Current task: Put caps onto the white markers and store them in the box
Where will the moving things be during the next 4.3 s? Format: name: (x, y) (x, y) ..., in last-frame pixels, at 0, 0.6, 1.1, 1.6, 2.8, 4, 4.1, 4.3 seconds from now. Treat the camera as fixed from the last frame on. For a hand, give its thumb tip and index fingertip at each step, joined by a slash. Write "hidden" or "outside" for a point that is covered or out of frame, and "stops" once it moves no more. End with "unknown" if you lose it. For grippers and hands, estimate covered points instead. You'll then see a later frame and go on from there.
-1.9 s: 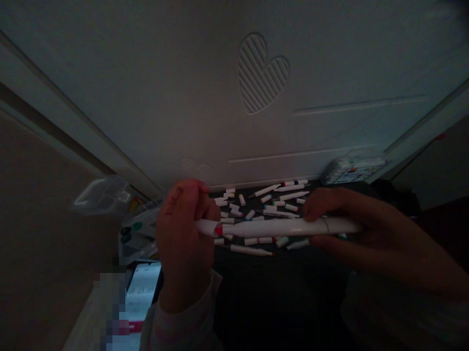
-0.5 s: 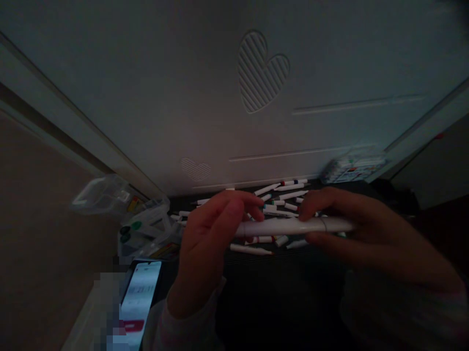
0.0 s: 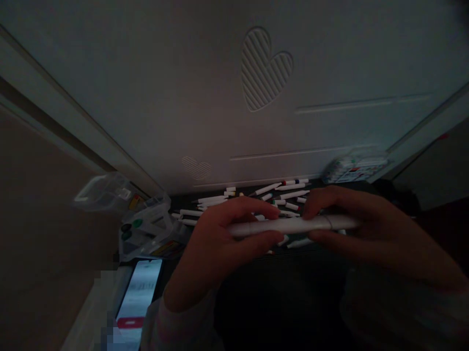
white marker with pink ends: (292, 225) (292, 224) (290, 224) (292, 225) (245, 224) (260, 212) (261, 213) (269, 215)
white cap with pink end: (239, 230) (245, 227) (244, 228) (246, 227) (208, 215) (209, 218) (214, 220) (221, 223)
left hand: (284, 235)/(281, 218) (215, 194)/(273, 199) (221, 193)/(270, 203) (231, 190)/(275, 207) (187, 196)/(231, 202) (208, 202)/(205, 193) (215, 205)/(217, 197) (222, 206)/(233, 201)
right hand: (306, 235)/(306, 225) (301, 229)/(305, 223) (298, 233)/(301, 225) (298, 231)/(302, 225) (259, 225)/(262, 227) (289, 203)/(284, 215) (289, 207)/(284, 215) (289, 219)/(285, 217)

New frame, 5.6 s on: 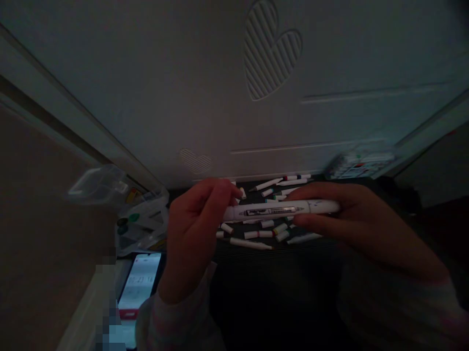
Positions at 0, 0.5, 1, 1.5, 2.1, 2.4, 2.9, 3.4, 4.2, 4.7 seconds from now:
white marker with pink ends: (273, 210) (266, 217) (268, 218) (271, 219) (270, 220) (270, 219) (271, 219) (268, 220) (258, 222) (313, 188)
white cap with pink end: (229, 214) (216, 223) (218, 224) (219, 225) (219, 225) (219, 223) (219, 224) (218, 228) (225, 212) (298, 137)
clear plastic marker box: (141, 223) (141, 223) (141, 223) (141, 223) (141, 223) (141, 223) (141, 223) (141, 223) (141, 223) (149, 230)
left hand: (223, 183)/(243, 199) (192, 176)/(238, 196) (177, 172)/(247, 196) (182, 177)/(251, 202) (187, 179)/(250, 204) (190, 177)/(250, 204) (185, 185)/(251, 206) (189, 180)/(245, 205) (129, 260)/(97, 241) (182, 237)/(110, 250)
right hand: (290, 220)/(283, 211) (285, 227)/(276, 218) (288, 228)/(279, 220) (287, 230)/(281, 222) (287, 231)/(284, 224) (288, 230)/(284, 224) (287, 229)/(283, 224) (283, 230)/(278, 224) (273, 240)/(252, 222) (311, 187)/(297, 181)

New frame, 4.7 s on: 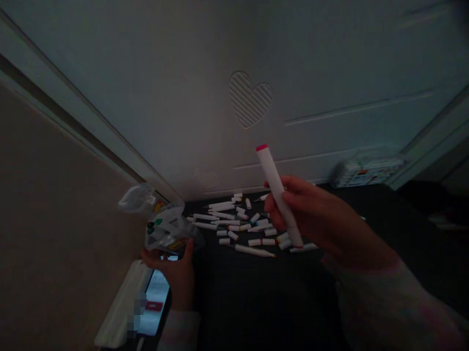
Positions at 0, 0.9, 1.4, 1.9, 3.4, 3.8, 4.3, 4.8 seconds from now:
white marker with pink ends: (280, 196) (277, 198) (348, 183) (334, 206) (265, 268) (202, 218) (168, 219) (172, 218)
white cap with pink end: (265, 159) (276, 158) (362, 132) (370, 151) (268, 256) (194, 218) (163, 214) (166, 212)
clear plastic marker box: (170, 234) (170, 236) (257, 269) (263, 273) (273, 277) (201, 241) (173, 231) (175, 230)
left hand: (195, 241)/(143, 247) (206, 240)/(158, 244) (277, 330)/(238, 263) (275, 340)/(238, 262) (278, 335)/(246, 265) (229, 263)/(184, 246) (204, 238)/(156, 242) (203, 236)/(158, 240)
right hand: (278, 195)/(269, 191) (270, 203)/(275, 183) (362, 157)/(309, 168) (341, 176)/(322, 141) (275, 265)/(280, 258) (285, 238)/(276, 222) (279, 236)/(271, 221) (283, 237)/(272, 222)

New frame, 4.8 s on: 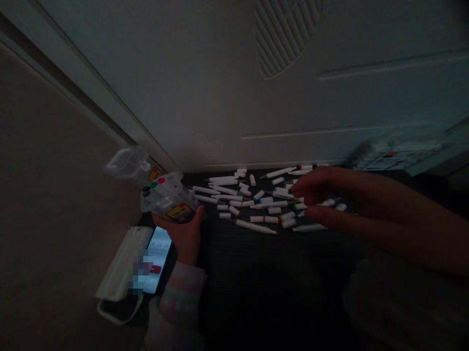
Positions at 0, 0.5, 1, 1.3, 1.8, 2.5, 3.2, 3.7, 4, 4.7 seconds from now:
left hand: (202, 208)/(152, 209) (201, 209)/(152, 210) (202, 209)/(153, 210) (203, 211)/(151, 215) (202, 211)/(150, 215) (200, 211)/(147, 216) (197, 213)/(140, 220) (189, 218)/(131, 233) (195, 223)/(141, 236) (250, 235)/(258, 231)
right hand: (308, 213)/(292, 196) (304, 212)/(288, 194) (299, 211)/(284, 194) (300, 211)/(286, 195) (301, 210)/(284, 194) (302, 213)/(286, 196) (321, 198)/(305, 187) (334, 183)/(318, 175) (317, 168)/(307, 170) (290, 193)/(290, 188)

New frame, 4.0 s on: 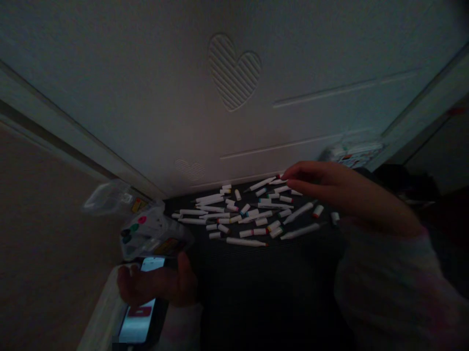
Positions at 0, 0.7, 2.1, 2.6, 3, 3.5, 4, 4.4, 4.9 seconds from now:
uncapped white marker with grey neck: (276, 206) (268, 201) hidden (267, 200) (266, 188) (275, 190) (268, 196) (261, 198) (260, 202)
left hand: (184, 251)/(125, 279) (241, 254)/(247, 248) (235, 250)/(241, 244) (234, 249)/(240, 244) (234, 249)/(240, 244) (239, 232)/(241, 220) (265, 178)/(267, 185) (268, 196)/(260, 192) (269, 199)/(260, 198)
right hand: (285, 183)/(280, 184) (274, 203)/(274, 197) unknown

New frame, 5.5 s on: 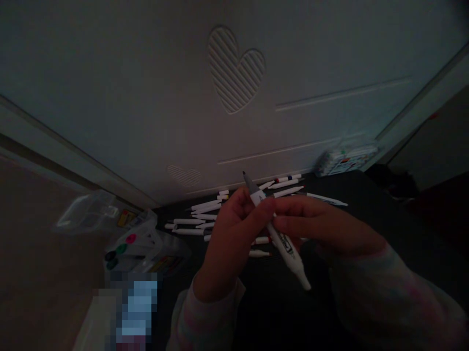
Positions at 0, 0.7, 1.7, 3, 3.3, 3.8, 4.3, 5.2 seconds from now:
uncapped white marker with grey neck: (276, 230) (274, 228) (273, 229) (298, 197) (326, 171) (322, 170) (314, 174) (283, 204)
left hand: (280, 199)/(269, 202) (272, 195)/(264, 201) (270, 200)/(264, 206) (256, 209)/(247, 228) (201, 190)/(195, 215) (205, 191)/(201, 210) (207, 191)/(206, 209) (282, 227)/(281, 229)
right hand: (267, 222)/(274, 237) (266, 220)/(272, 235) (275, 234)/(266, 240) (296, 199)/(287, 201) (319, 170)/(322, 182) (312, 171)/(309, 172) (304, 178)/(299, 180) (269, 206)/(255, 201)

